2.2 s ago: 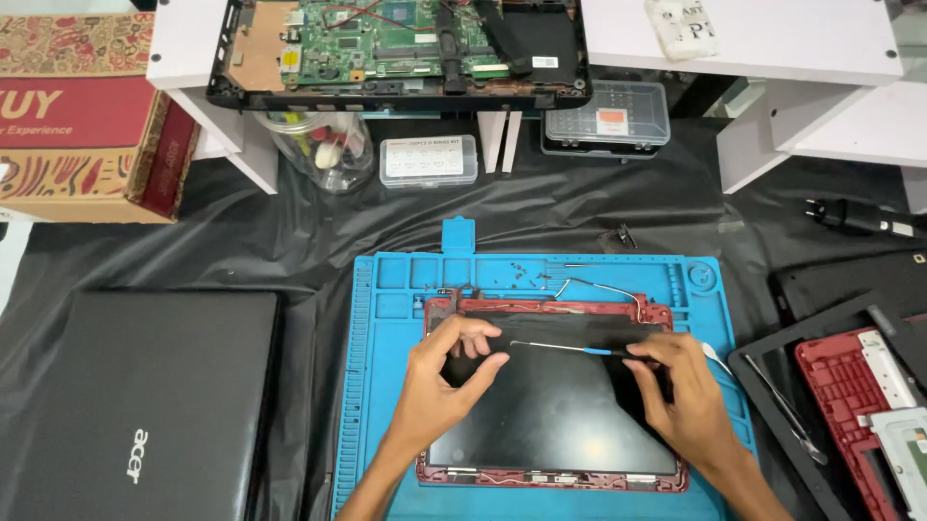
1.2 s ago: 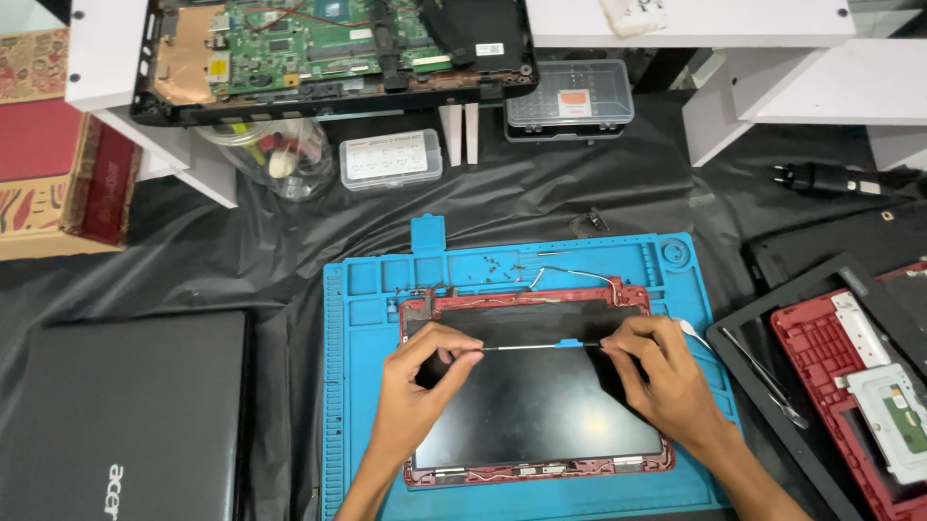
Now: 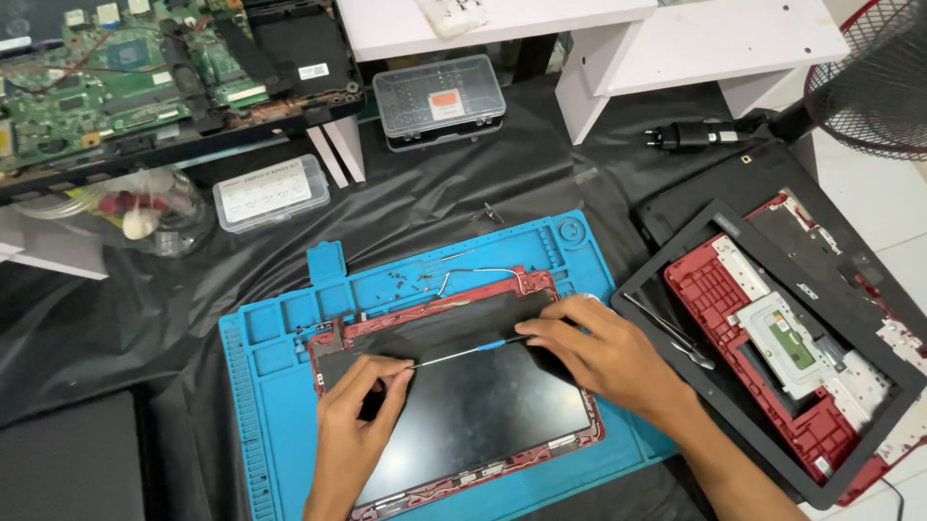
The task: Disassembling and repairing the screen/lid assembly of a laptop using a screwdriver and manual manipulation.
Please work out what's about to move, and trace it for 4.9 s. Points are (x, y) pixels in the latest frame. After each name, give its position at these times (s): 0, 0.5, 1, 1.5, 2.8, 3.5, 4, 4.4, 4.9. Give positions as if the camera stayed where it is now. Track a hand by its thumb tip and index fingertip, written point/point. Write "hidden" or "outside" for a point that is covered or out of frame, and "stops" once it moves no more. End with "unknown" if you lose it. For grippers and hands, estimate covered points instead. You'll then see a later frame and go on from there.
black and blue precision screwdriver: (514, 339) (595, 333) (600, 301) (630, 187) (730, 131) (724, 141) (620, 262) (603, 243) (587, 244)
small dark metal hinge: (491, 214) (491, 214) (491, 214) (485, 213) (512, 275) (518, 276) stops
left hand: (408, 377)/(402, 366) (482, 378)/(475, 368) (504, 404)/(493, 367) (484, 217)/(494, 195) (529, 273)/(523, 269) (540, 285)/(536, 250) (543, 278)/(540, 250) (539, 280)/(541, 254) (536, 281)/(538, 254)
right hand: (537, 348)/(524, 325) (625, 328)/(639, 283) (633, 276)/(631, 262) (657, 142)/(655, 104) (767, 76)/(776, 68) (764, 86)/(791, 74) (641, 264)/(696, 232) (617, 249)/(663, 219) (595, 247)/(620, 207)

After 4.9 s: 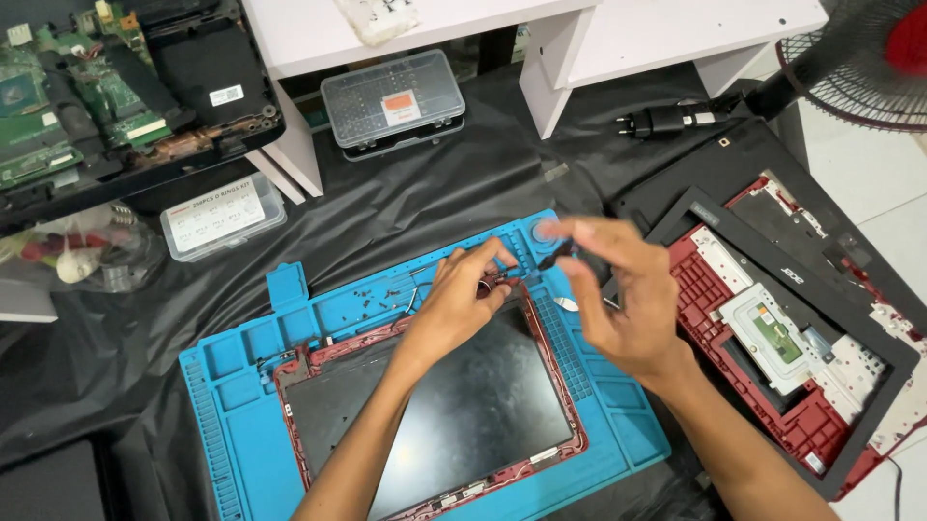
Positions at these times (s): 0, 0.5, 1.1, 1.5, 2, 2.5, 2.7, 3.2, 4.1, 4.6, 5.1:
black and blue precision screwdriver: (547, 262) (551, 259) (543, 272) (520, 258) (353, 375) (363, 371) (362, 360) (407, 290) (422, 281) (434, 295) (436, 296)
small dark metal hinge: (488, 282) (488, 283) (489, 281) (507, 277) stops
left hand: (507, 292)/(508, 263) (505, 292)/(506, 265) (504, 294)/(504, 266) (399, 282)/(396, 236) (287, 388)/(292, 375) (255, 401)/(264, 388) (246, 403)/(254, 391) (255, 439)/(256, 407) (255, 404)/(254, 398) (270, 399)/(267, 390) (275, 404)/(267, 396)
right hand: (559, 262)/(577, 224) (570, 256)/(604, 233) (555, 269)/(607, 246) (519, 263)/(545, 189) (370, 364)/(362, 333) (381, 355)/(371, 327) (381, 345)/(374, 316) (442, 269)/(448, 234) (461, 266)/(477, 238) (470, 274)/(502, 262) (472, 272)/(503, 248)

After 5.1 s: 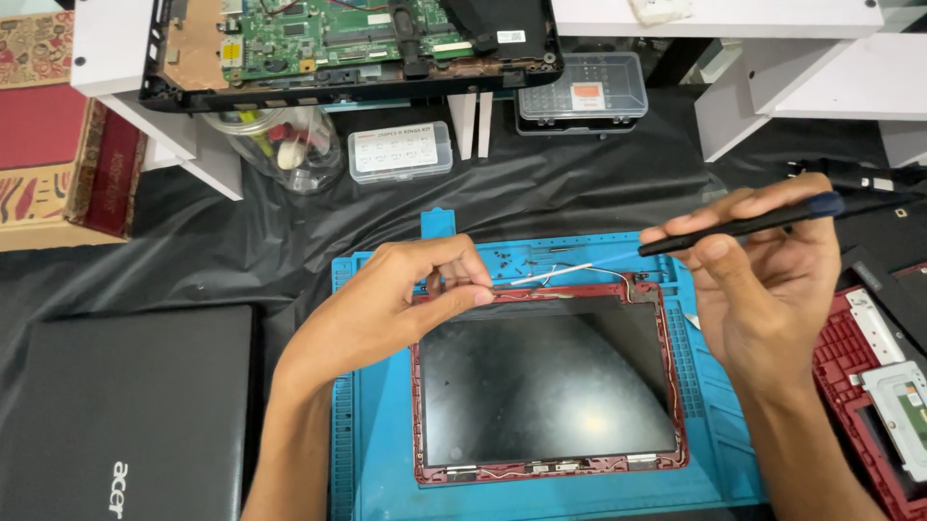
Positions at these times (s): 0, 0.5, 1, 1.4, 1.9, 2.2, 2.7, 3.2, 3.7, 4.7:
black and blue precision screwdriver: (655, 247) (641, 259) (690, 252) (830, 260) (753, 291) (756, 293) (756, 294) (756, 300) (753, 301) (838, 287)
left hand: (490, 298)/(476, 292) (484, 302)/(473, 296) (504, 314)/(501, 276) (552, 308)/(551, 254) (658, 405)/(673, 340) (659, 402)/(675, 339) (659, 401)/(675, 337) (660, 405)/(674, 339) (663, 404)/(677, 338) (669, 320)/(670, 307)
right hand: (708, 232)/(745, 218) (683, 253)/(714, 238) (748, 237)/(838, 144) (878, 258)/outside (768, 301)/(840, 278) (774, 303)/(848, 280) (765, 312)/(842, 292) (776, 309)/(841, 293) (784, 308)/(842, 297) (882, 285)/outside

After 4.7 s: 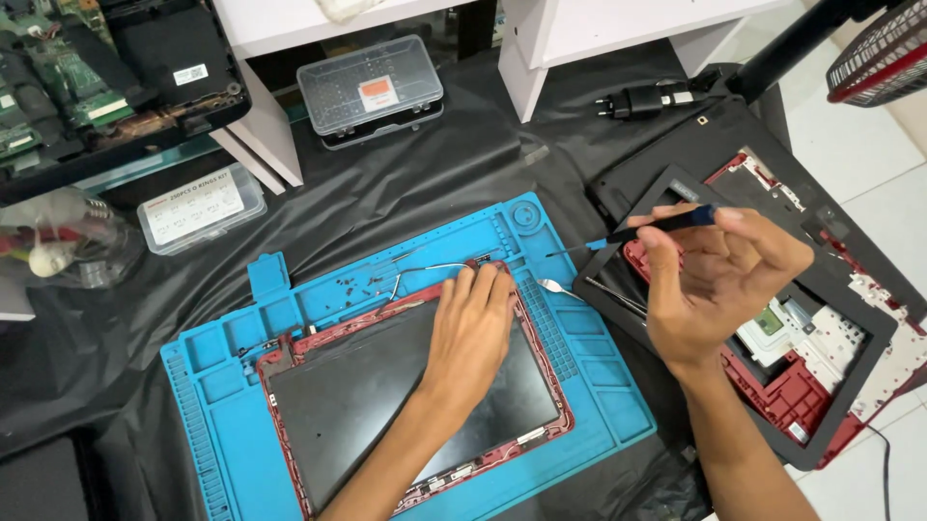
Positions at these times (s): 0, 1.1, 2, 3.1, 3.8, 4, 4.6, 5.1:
black and blue precision screwdriver: (620, 236) (499, 300) (411, 234) (435, 235) (475, 241) (499, 250) (502, 255) (513, 256)
left hand: (511, 302)/(508, 289) (297, 417)/(291, 408) (316, 295)/(289, 295) (345, 306)/(334, 292) (409, 326)/(392, 263) (448, 340)/(445, 306) (454, 343)/(451, 313) (451, 343)/(451, 312)
right hand: (656, 222)/(732, 218) (552, 274)/(604, 251) (486, 186)/(556, 140) (505, 197)/(577, 157) (526, 220)/(565, 177) (537, 239)/(566, 205) (532, 254)/(561, 225) (510, 266)/(560, 224)

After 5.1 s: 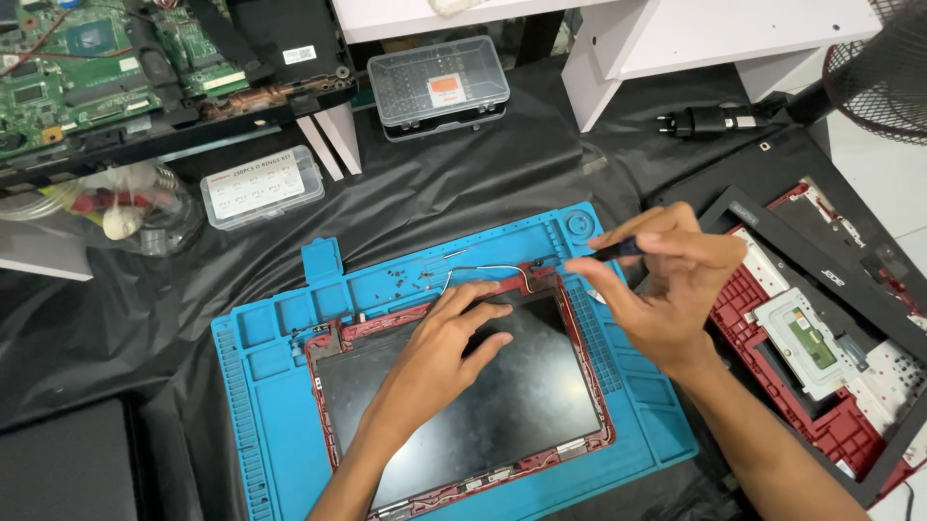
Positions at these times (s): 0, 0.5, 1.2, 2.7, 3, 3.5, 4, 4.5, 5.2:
black and blue precision screwdriver: (597, 256) (587, 262) (581, 251) (611, 411) stops
thin white antenna cable: (488, 266) (488, 266) (488, 266) (504, 266) (497, 268) (507, 258) (507, 256) (506, 252) (499, 259)
left hand: (508, 339)/(508, 310) (506, 342)/(506, 310) (507, 342)/(505, 311) (503, 270)/(503, 260) (503, 275)/(492, 273) (512, 264)/(503, 259) (515, 266)/(506, 261) (517, 256)/(517, 255) (503, 267)/(497, 262)
right hand: (581, 268)/(646, 229) (602, 257)/(653, 234) (608, 249)/(653, 222) (537, 335)/(526, 290) (532, 332)/(530, 287) (531, 329)/(528, 278) stops

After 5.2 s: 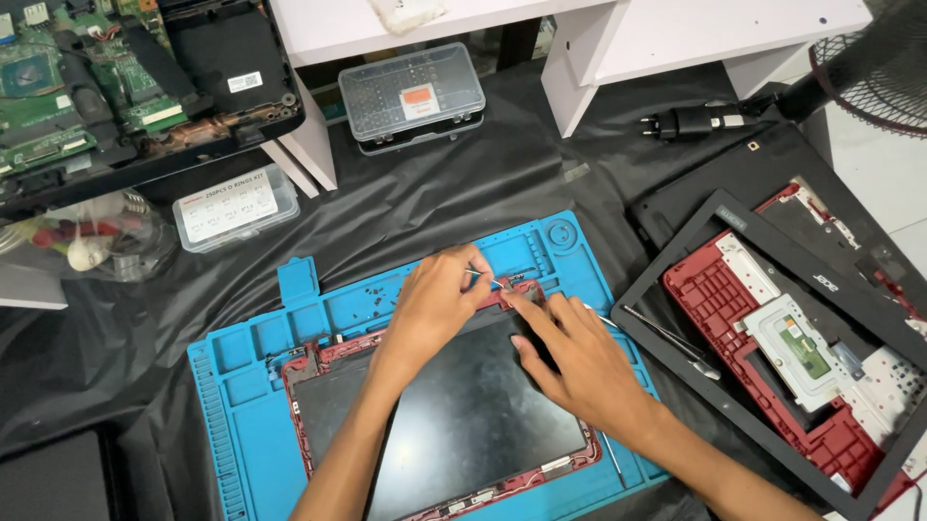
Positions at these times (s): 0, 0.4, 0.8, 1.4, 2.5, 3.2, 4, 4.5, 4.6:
thin white antenna cable: (479, 274) (473, 280) (458, 292) (457, 281) (450, 279) (453, 286) (468, 290) stops
left hand: (485, 281)/(479, 277) (464, 275)/(459, 270) (423, 292)/(422, 286) (343, 310)/(339, 306) (283, 364)/(284, 355) (282, 373)/(278, 351) (247, 398)/(242, 358) (287, 341)/(287, 321) (311, 323)/(309, 307)
right hand: (516, 343)/(508, 292) (515, 346)/(508, 292) (514, 351)/(503, 296) (515, 352)/(502, 297) (454, 295)/(445, 277) (436, 304)/(424, 287) (530, 314)/(543, 283) (552, 332)/(560, 304) (554, 341)/(557, 301)

